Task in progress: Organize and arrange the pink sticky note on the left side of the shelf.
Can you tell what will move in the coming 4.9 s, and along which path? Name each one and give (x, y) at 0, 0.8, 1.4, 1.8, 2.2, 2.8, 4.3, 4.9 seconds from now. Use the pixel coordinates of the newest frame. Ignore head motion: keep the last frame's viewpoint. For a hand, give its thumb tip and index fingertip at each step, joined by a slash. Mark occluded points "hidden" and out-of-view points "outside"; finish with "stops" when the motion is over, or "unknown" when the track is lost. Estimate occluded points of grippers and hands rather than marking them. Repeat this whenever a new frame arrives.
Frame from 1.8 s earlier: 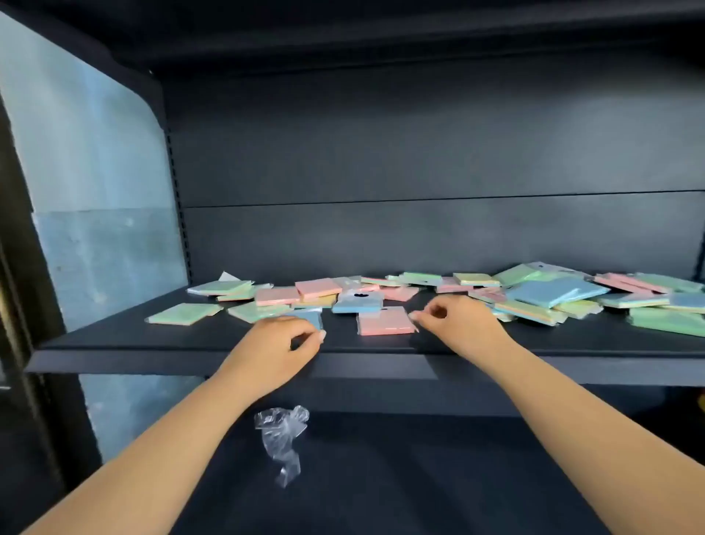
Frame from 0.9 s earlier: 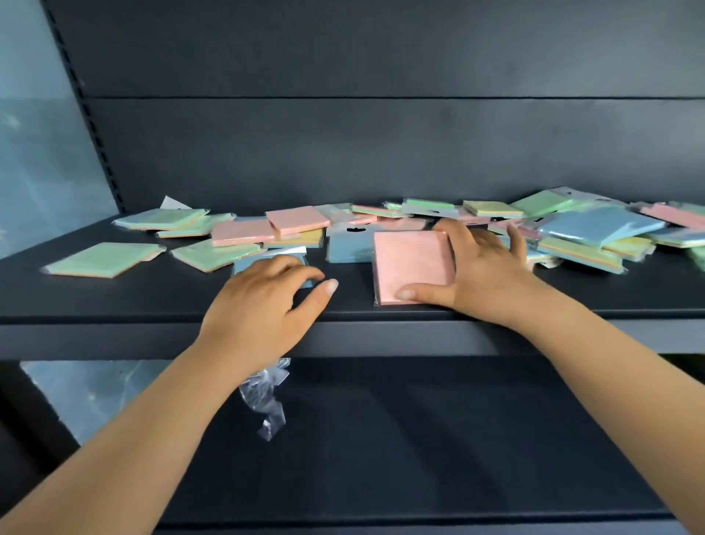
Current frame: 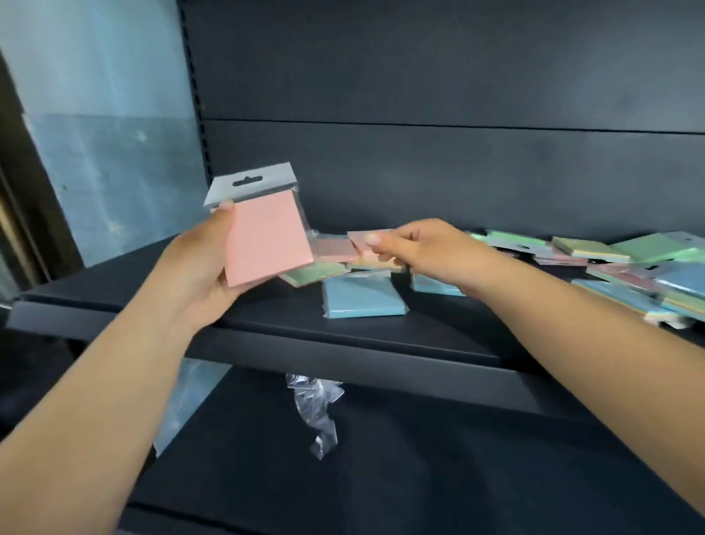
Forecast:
pink sticky note pack: (266, 234) (195, 240) (199, 245) (198, 245) (148, 220) (97, 215) (241, 214) (242, 215)
pink sticky note pack: (332, 248) (321, 254) (298, 257) (290, 233) (257, 201) (188, 190) (291, 209) (264, 217)
left hand: (232, 195)/(255, 202) (187, 229)/(191, 216) (189, 232)/(197, 220) (185, 234)/(194, 220) (130, 205)/(130, 202) (80, 199)/(81, 201) (228, 205)/(230, 195) (228, 205)/(222, 203)
right hand: (358, 234)/(375, 269) (300, 252)/(346, 249) (289, 248)/(340, 257) (290, 245)/(300, 234) (260, 205)/(258, 202) (184, 191)/(198, 193) (295, 206)/(298, 205) (272, 217)/(273, 207)

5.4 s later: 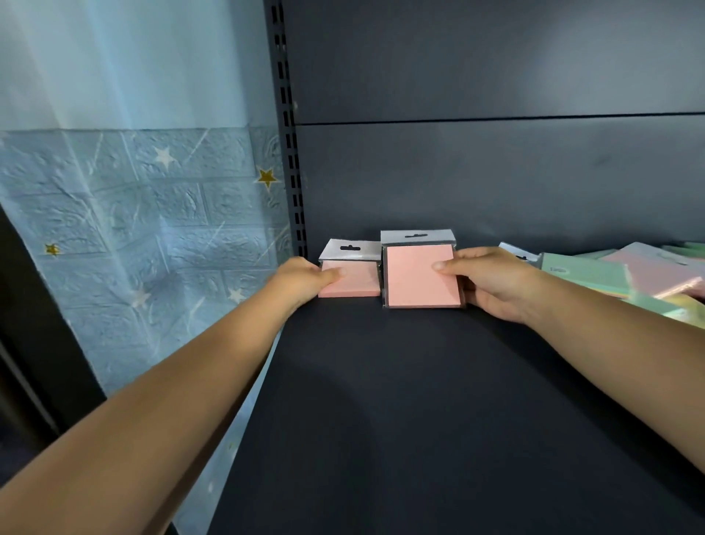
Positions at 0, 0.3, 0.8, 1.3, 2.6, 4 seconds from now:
pink sticky note pack: (422, 274) (404, 287) (362, 297) stops
pink sticky note pack: (655, 270) (655, 270) (655, 270) (655, 270) (659, 274) outside
left hand: (345, 268)/(327, 283) (321, 253)/(324, 279) (311, 263)/(303, 238) (542, 281)/(493, 283) outside/(650, 287) outside
right hand: (430, 268)/(425, 263) (409, 272)/(412, 272) (410, 264)/(433, 268) outside outside outside

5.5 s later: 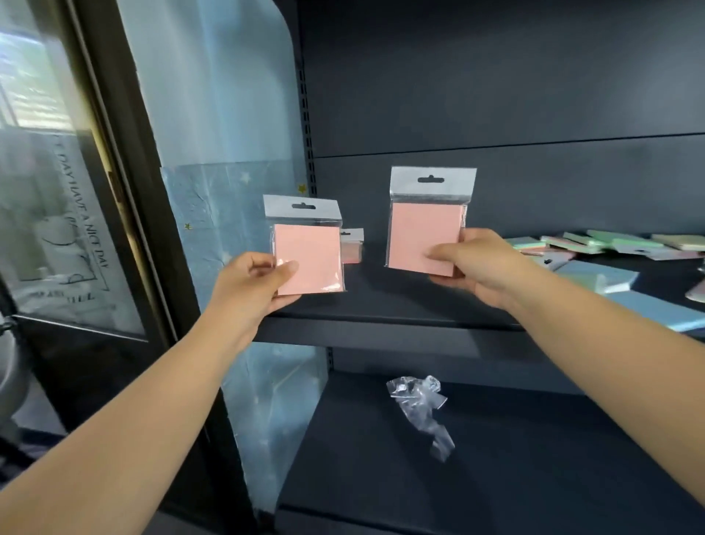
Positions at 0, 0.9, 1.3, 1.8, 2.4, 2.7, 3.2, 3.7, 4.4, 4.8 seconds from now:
pink sticky note pack: (307, 256) (333, 251) (330, 256) (334, 254) (334, 254) (334, 254) (334, 254) (334, 254) (334, 254) hidden
pink sticky note pack: (425, 234) (379, 237) (345, 256) (324, 265) (324, 265) (324, 265) (324, 265) hidden hidden hidden
pink sticky note pack: (551, 253) (551, 253) (551, 253) (551, 253) (551, 253) (551, 253) (551, 253) (551, 253) (590, 257) (584, 263)
green sticky note pack: hidden hidden hidden hidden hidden hidden (633, 222) (633, 222) (675, 217) hidden
left hand: (292, 261)/(283, 261) (324, 253)/(315, 254) (317, 239)/(314, 261) (297, 242)/(303, 225) (454, 250)/(457, 237) (535, 264)/(516, 260) (551, 256)/(528, 254) (541, 259)/(530, 249) (573, 249)/(548, 263) (589, 241)/(568, 249)
right hand: (423, 251)/(425, 241) (382, 248)/(383, 238) (349, 261)/(354, 256) (346, 263)/(369, 260) (576, 258)/(622, 272) (675, 252)/outside (589, 233)/(602, 257) (561, 234)/(546, 245) (602, 223)/(598, 252) (595, 230)/(596, 238)

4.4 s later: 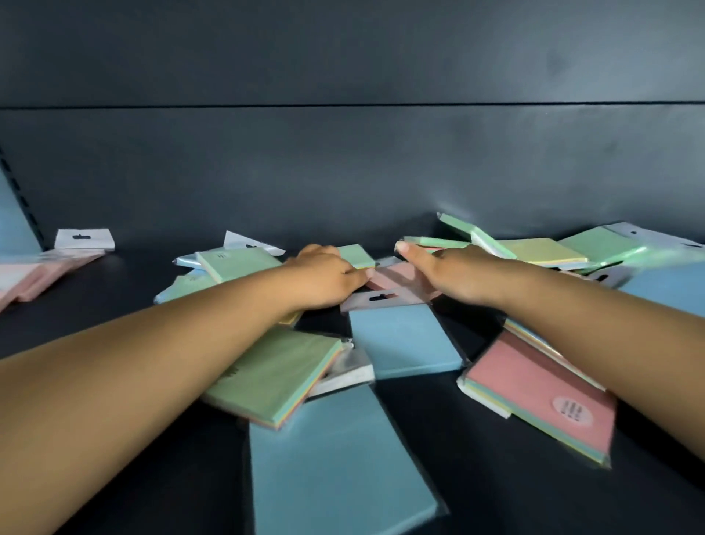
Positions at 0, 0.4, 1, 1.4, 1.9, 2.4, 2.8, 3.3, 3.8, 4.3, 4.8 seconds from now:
pink sticky note pack: (397, 280) (390, 289) (386, 277) (384, 267) (375, 220) (432, 176) (449, 188) (394, 194) (428, 221) (410, 224) (404, 202)
pink sticky note pack: hidden hidden hidden hidden hidden hidden hidden hidden (507, 257) (499, 260) (536, 202)
green sticky note pack: (476, 235) hidden hidden hidden (476, 250) (476, 250) (476, 250) (463, 252) (421, 279) stops
left hand: (372, 270)/(355, 284) (386, 261)/(377, 266) (366, 263)/(342, 257) (365, 260)/(350, 257) (345, 171)/(367, 190) (430, 171)/(426, 155) (449, 176)/(445, 166) (392, 178)/(389, 171) (423, 201)/(425, 192) (404, 201)/(405, 195) (401, 180)/(400, 172)
right hand: (393, 238)/(409, 271) (391, 246)/(395, 257) (397, 240)/(406, 256) (388, 244)/(388, 228) (400, 203)/(405, 171) (562, 159)/(525, 217) (575, 250)/(563, 276) (470, 214)/(444, 234) (509, 227)/(510, 272) (489, 258)/(529, 250) (542, 203)/(554, 191)

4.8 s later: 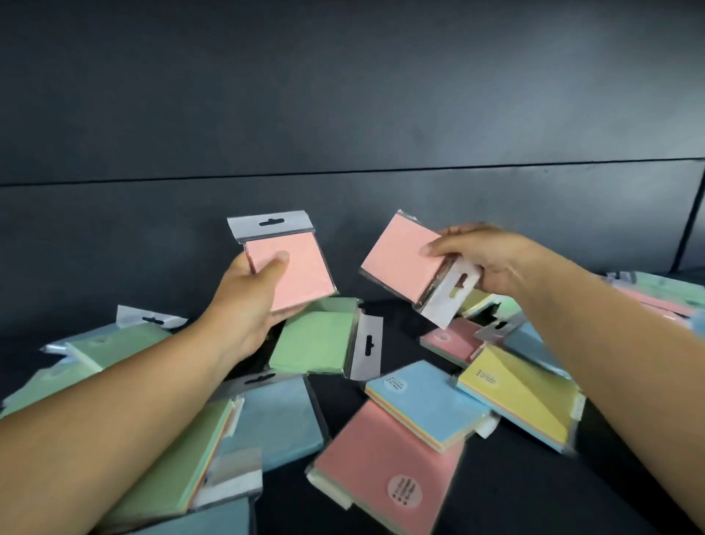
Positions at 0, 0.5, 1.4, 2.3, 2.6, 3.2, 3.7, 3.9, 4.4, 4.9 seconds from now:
pink sticky note pack: (290, 268) (242, 280) hidden outside outside outside stops
pink sticky note pack: (408, 260) (326, 324) hidden outside outside outside outside stops
left hand: (284, 247)/(284, 240) (278, 291)/(275, 250) unknown
right hand: (419, 259)/(424, 248) (310, 285)/(307, 257) unknown

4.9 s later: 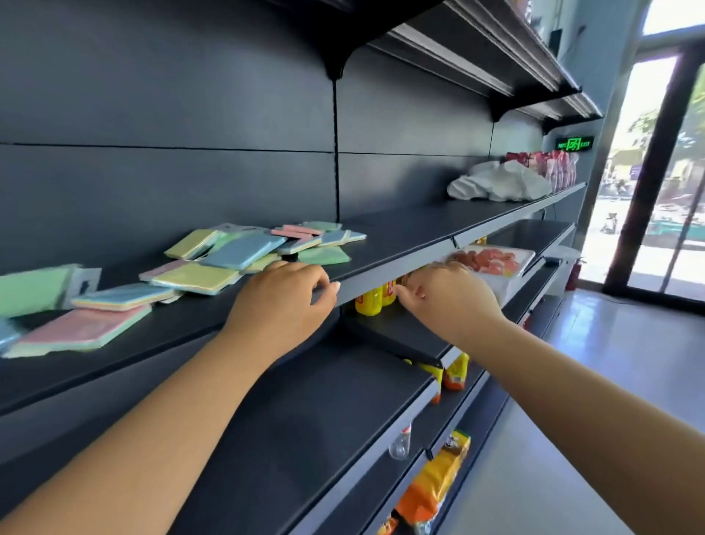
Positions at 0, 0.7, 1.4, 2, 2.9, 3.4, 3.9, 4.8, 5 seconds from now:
pink sticky note pack: (290, 234) (290, 234) (283, 226) (279, 229) (297, 182) (278, 197) hidden hidden hidden
pink sticky note pack: (302, 229) (302, 229) (310, 226) (314, 232) (311, 181) (303, 180) outside hidden hidden
left hand: (340, 276)/(330, 279) (332, 225)/(320, 234) (277, 209)/(265, 230) (278, 213)/(269, 228) (292, 173)/(293, 178) (254, 195)/(258, 200) unknown
right hand: (393, 274)/(407, 282) (341, 214)/(347, 221) (321, 232)/(297, 227) (322, 232)/(304, 223) (322, 177)/(320, 184) (305, 191)/(309, 182) outside unknown

